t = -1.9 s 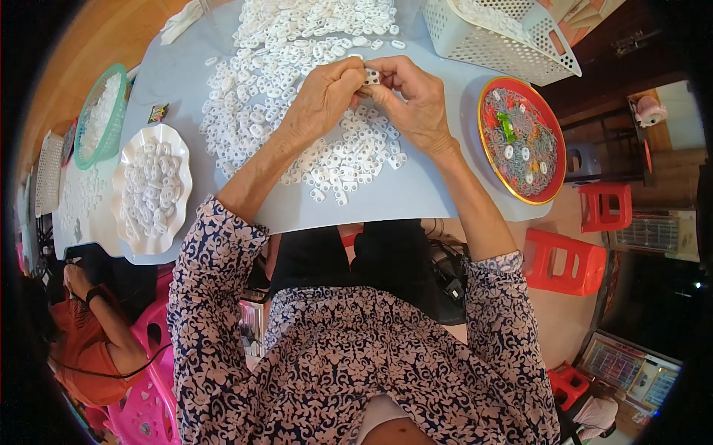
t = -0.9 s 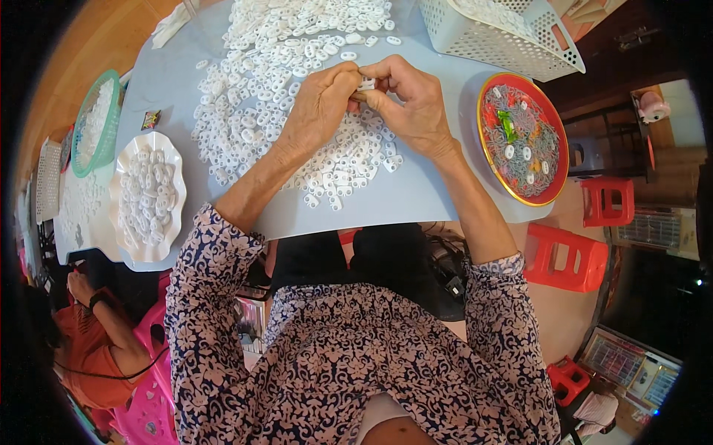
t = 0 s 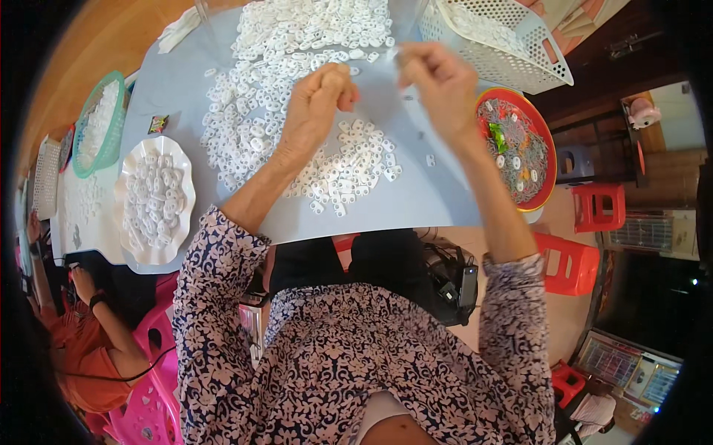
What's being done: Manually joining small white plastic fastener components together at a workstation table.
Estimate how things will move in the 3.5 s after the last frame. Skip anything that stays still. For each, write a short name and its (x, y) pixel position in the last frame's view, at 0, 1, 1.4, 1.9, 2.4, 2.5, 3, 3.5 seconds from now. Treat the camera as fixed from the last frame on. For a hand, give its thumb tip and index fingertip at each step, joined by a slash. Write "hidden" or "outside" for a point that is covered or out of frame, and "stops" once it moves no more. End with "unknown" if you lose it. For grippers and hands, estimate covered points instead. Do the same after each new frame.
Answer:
tiny metal spring: hidden hidden hidden (374, 116) (373, 116) (379, 117) (380, 89) hidden
left hand: (345, 70)/(352, 94) (328, 57)/(337, 87) (332, 60)/(340, 86) (340, 64)/(342, 91) (340, 65)/(341, 93) (342, 66)/(343, 94) (351, 76)/(354, 93) (361, 91)/(365, 94)
right hand: (413, 56)/(404, 50) (384, 113)/(384, 111) (385, 117)/(387, 117) (382, 111)/(376, 105) (380, 120)/(375, 113) (383, 120)/(378, 112) (385, 88)/(380, 85) (374, 80)/(370, 80)

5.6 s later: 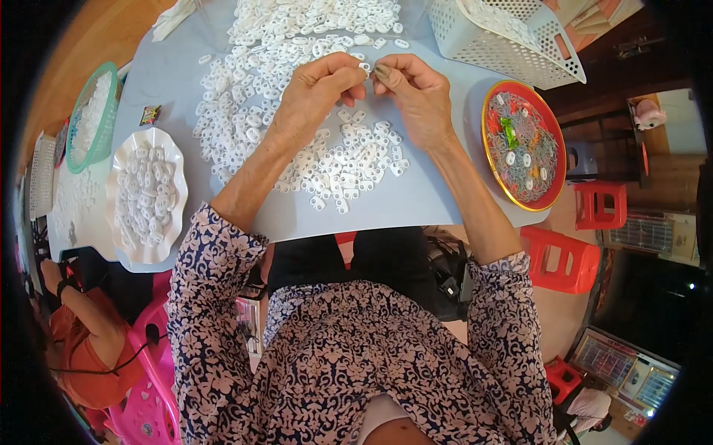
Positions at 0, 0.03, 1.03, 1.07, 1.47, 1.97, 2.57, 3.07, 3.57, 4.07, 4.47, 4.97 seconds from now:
small white plastic fastener insert: (365, 68) (365, 68) (368, 75) (367, 76) (375, 83) stops
left hand: (358, 73)/(366, 80) (358, 73)/(366, 80) (364, 82)/(370, 96) (365, 82)/(369, 97) (373, 91)/(370, 107) (370, 83)/(371, 101) (361, 83)/(361, 103) (369, 87)/(366, 108) (362, 81)/(362, 101) (367, 85)/(364, 102) stops
right hand: (383, 70)/(377, 66) (382, 70)/(376, 65) (382, 71)/(379, 61) (381, 72)/(378, 63) (383, 72)/(379, 81) (383, 70)/(376, 77) (380, 73)/(375, 64) (387, 76)/(375, 67) (381, 72)/(376, 77) (380, 68)/(376, 84) (383, 70)/(376, 79) (388, 65)/(382, 81)

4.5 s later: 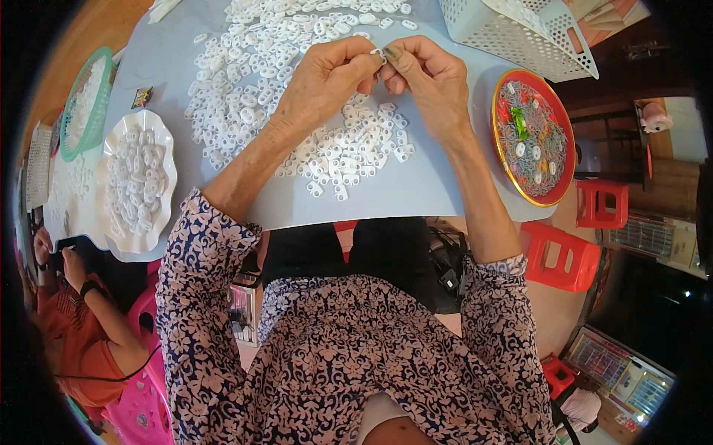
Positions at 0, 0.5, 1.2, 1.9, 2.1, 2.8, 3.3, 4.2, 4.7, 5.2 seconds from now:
small white plastic fastener insert: (379, 56) (382, 59) (378, 48) (401, 43) (402, 42) (400, 48) (396, 47) (409, 42) (391, 48) (379, 59)
white oval plastic fastener shell: hidden hidden hidden hidden hidden (366, 54) (384, 49) (382, 52) (373, 39) (371, 38)
left hand: (374, 59)/(373, 79) (377, 64)/(375, 82) (374, 55)/(374, 72) (311, 33)/(310, 36) (311, 39)/(314, 39) (362, 60)/(363, 55) (372, 55)/(384, 47) (376, 51)/(381, 40) (366, 35)/(374, 30) (363, 34)/(374, 28)
right hand: (392, 50)/(384, 59) (398, 44)/(390, 62) (387, 46)/(384, 56) (404, 46)/(397, 45) (405, 44)/(398, 45) (406, 46)/(396, 47) (408, 42)/(394, 43) (414, 40)/(399, 41) (402, 50)/(394, 38) (392, 60)/(388, 41)

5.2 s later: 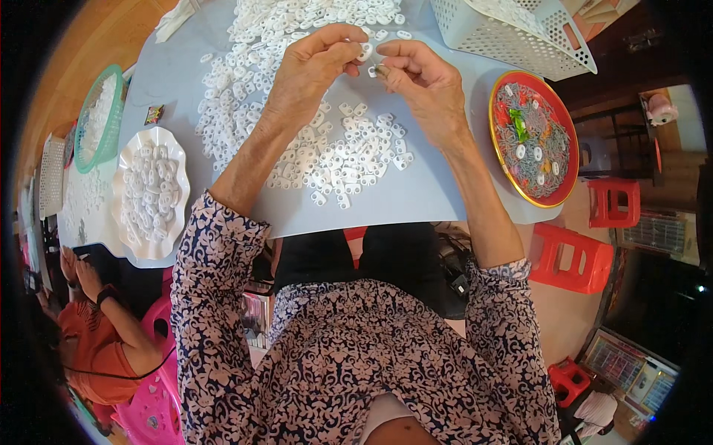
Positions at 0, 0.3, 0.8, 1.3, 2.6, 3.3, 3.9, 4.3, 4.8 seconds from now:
white oval plastic fastener shell: (364, 51) (369, 55) (383, 54) (379, 57) (386, 74) (385, 59) hidden hidden hidden
left hand: (356, 48)/(366, 41) (361, 51)/(372, 45) (367, 52)/(374, 67) (369, 55)/(366, 77) (373, 63)/(371, 86) (376, 65)/(373, 83) (311, 23)/(327, 39) (329, 27)/(341, 46) (341, 37)/(349, 55)
right hand: (385, 72)/(381, 53) (386, 73)/(382, 54) (391, 67)/(388, 47) (384, 72)/(383, 50) (375, 82)/(390, 72) (394, 60)/(389, 55) (396, 49)/(392, 43) (369, 104)/(363, 99) (372, 102)/(370, 99)

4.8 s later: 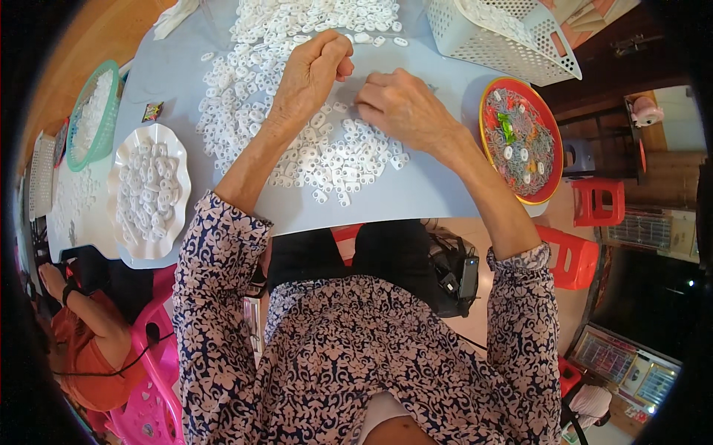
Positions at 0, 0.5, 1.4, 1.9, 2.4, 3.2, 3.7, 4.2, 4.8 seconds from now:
small white plastic fastener insert: hidden (372, 65) (318, 33) (315, 27) (348, 55) (358, 62) (361, 64) (364, 67) (371, 66)
tiny metal spring: hidden hidden hidden hidden (417, 86) (426, 84) (431, 83) (406, 84) (408, 81)
left hand: (343, 42)/(349, 59) (366, 69)/(368, 81) (316, 36)/(326, 45) (307, 30)/(317, 40) (343, 55)/(350, 66) (356, 68)/(358, 74) (359, 70)/(360, 76) (361, 70)/(361, 77) (367, 72)/(369, 77)
right hand: (368, 105)/(366, 101) (385, 66)/(382, 71) (357, 38)/(355, 28) (344, 47)/(339, 39) (408, 60)/(407, 55) (425, 82)/(423, 78) (438, 86)/(431, 77) (416, 82)/(411, 76) (417, 82)/(419, 79)

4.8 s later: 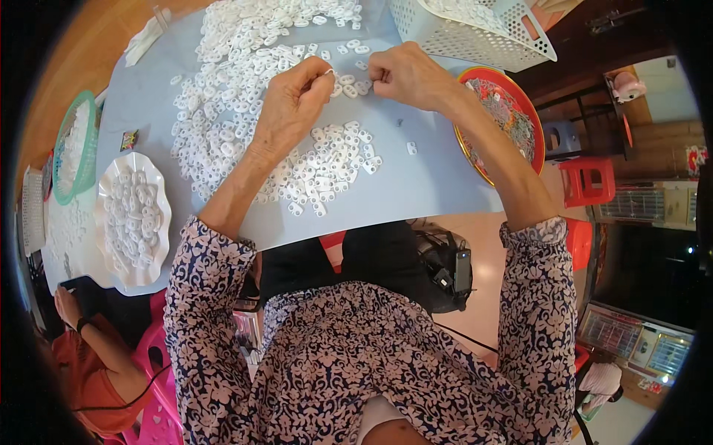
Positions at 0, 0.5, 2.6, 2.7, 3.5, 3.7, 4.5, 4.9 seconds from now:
small white plastic fastener insert: (331, 72) (332, 73) (338, 73) (336, 71) (354, 61) (351, 64) (346, 68) (342, 68)
tiny metal spring: (371, 82) (342, 67) hidden hidden hidden hidden hidden hidden
left hand: (327, 79)/(330, 83) (326, 76)/(333, 84) (335, 77)/(338, 89) (331, 75)/(333, 88) (329, 97)/(329, 88) (330, 89)/(328, 85) (333, 90)/(335, 87) (330, 82)/(332, 79)
right hand: (381, 82)/(382, 79) (350, 67)/(341, 64) (347, 68)/(342, 73) (348, 68)/(344, 73) (358, 62)/(352, 61) (357, 64)/(350, 62) (350, 69)/(343, 59) (352, 69)/(343, 59)

